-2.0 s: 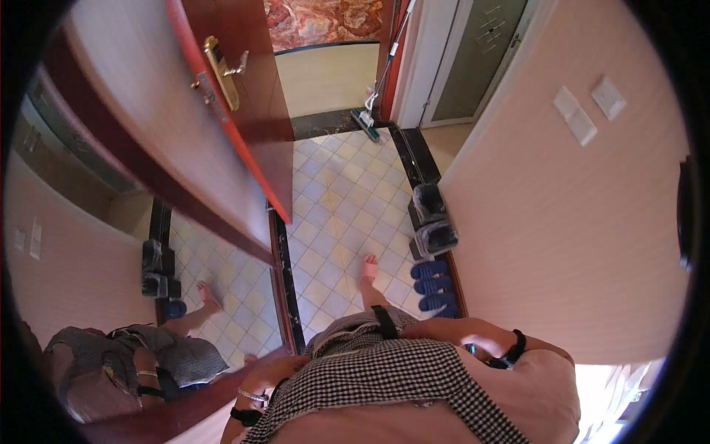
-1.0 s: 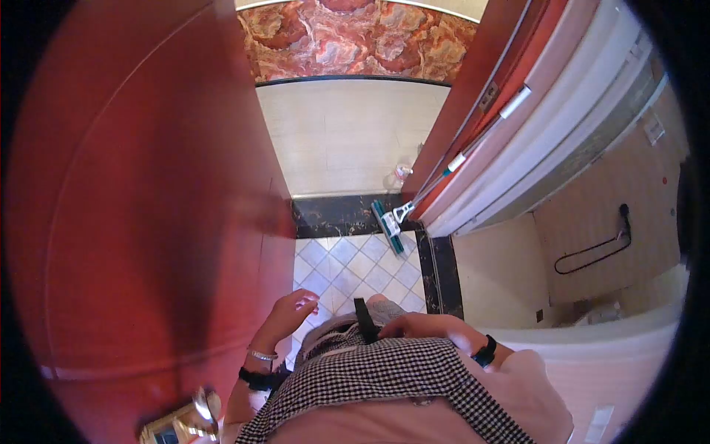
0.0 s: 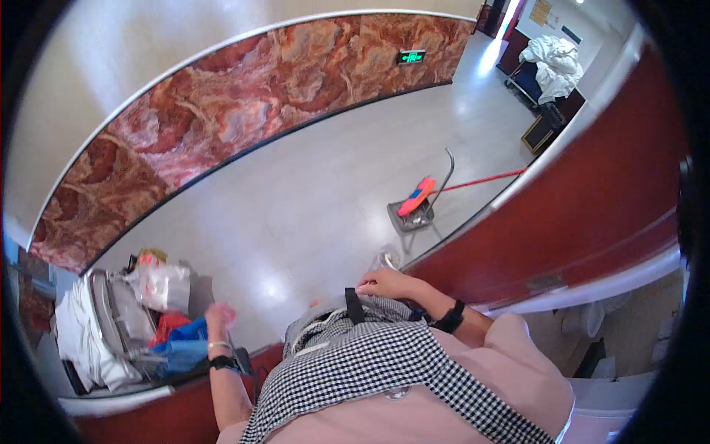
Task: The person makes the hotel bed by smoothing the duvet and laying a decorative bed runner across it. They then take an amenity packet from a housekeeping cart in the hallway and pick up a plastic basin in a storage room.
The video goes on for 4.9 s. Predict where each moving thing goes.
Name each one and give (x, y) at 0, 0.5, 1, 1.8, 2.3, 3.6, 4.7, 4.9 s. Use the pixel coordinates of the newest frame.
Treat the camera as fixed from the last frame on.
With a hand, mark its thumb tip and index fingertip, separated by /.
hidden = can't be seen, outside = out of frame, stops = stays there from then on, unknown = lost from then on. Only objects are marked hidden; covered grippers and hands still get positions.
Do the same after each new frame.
white amenity packets: hidden hidden hidden hidden hidden (173, 322) (196, 303) (217, 269)
left hand: (223, 305)/(227, 307) (210, 272)/(214, 278) (162, 294)/(166, 296) (171, 279)/(175, 278) (182, 279)/(185, 277) (168, 320)/(171, 317) (192, 302)/(195, 301) (210, 268)/(216, 265)
right hand: (361, 294)/(364, 290) (360, 205)/(364, 207) (194, 186)/(198, 186) (169, 354)/(174, 356) (185, 348)/(191, 347) (179, 340)/(180, 342) (187, 333)/(188, 332) (181, 329)/(183, 330)

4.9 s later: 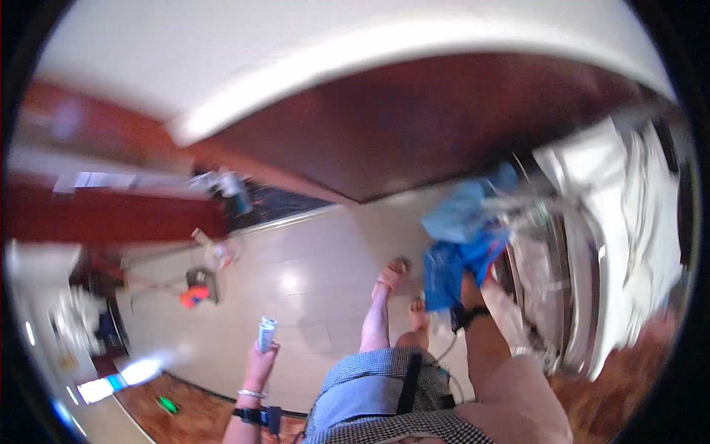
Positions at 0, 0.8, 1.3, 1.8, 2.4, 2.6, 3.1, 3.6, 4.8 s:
white amenity packets: (265, 340) outside (189, 428) (173, 412) (122, 374) (135, 380) (120, 376) (114, 385) (110, 391)
left hand: (277, 347)/(270, 345) outside (186, 425)/(192, 429) (169, 406)/(173, 408) (121, 373)/(123, 374) (133, 377)/(135, 378) (119, 374)/(121, 375) (114, 385)/(114, 385) (109, 390)/(109, 390)
right hand: (443, 255)/(444, 253) (227, 300)/(226, 293) (126, 343)/(128, 345) (127, 313)/(128, 312) (109, 309)/(109, 309) (101, 323)/(102, 322) (98, 323)/(100, 323) (101, 359)/(102, 359) (102, 385)/(103, 386)

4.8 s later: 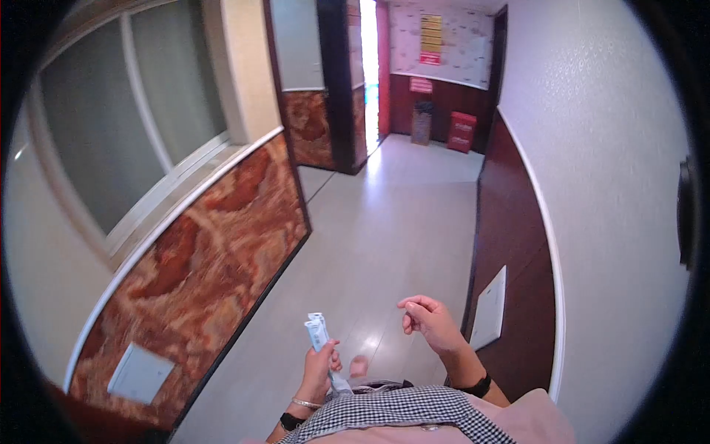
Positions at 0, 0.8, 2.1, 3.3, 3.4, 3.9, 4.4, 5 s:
white amenity packets: (325, 351) (388, 140) (390, 80) (344, 69) (338, 68) (317, 68) (309, 69) (277, 75)
left hand: (331, 339)/(336, 342) (394, 137)/(394, 141) (391, 81)/(393, 83) (338, 71)/(339, 72) (332, 68)/(334, 69) (314, 69)/(315, 70) (306, 69)/(306, 70) (278, 76)/(278, 77)
right hand: (411, 305)/(401, 307) (427, 116)/(424, 118) (391, 77)/(390, 77) (346, 67)/(347, 68) (341, 66)/(341, 68) (320, 67)/(321, 68) (311, 67)/(311, 68) (278, 73)/(278, 74)

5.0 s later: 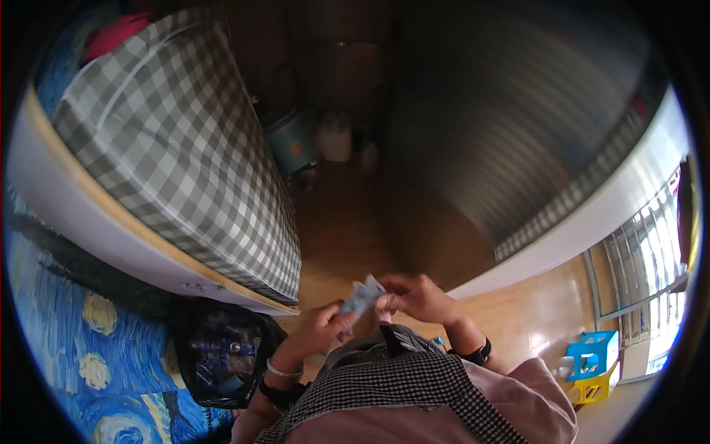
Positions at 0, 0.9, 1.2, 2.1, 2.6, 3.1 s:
white amenity packets: (358, 302) (297, 74) (301, 102) (274, 158) (275, 142) (266, 66)
blue plastic basin: (282, 128) (282, 128) (282, 128) (273, 130) (276, 116) (262, 49)
left hand: (351, 315)/(351, 318) (305, 69)/(309, 72) (305, 96)/(307, 99) (274, 153)/(271, 155) (277, 134)/(276, 142) (257, 60)/(257, 68)
right hand: (380, 300)/(379, 288) (366, 99)/(366, 99) (380, 109)/(380, 108) (308, 104)/(312, 109) (299, 114)/(301, 120) (294, 48)/(293, 51)

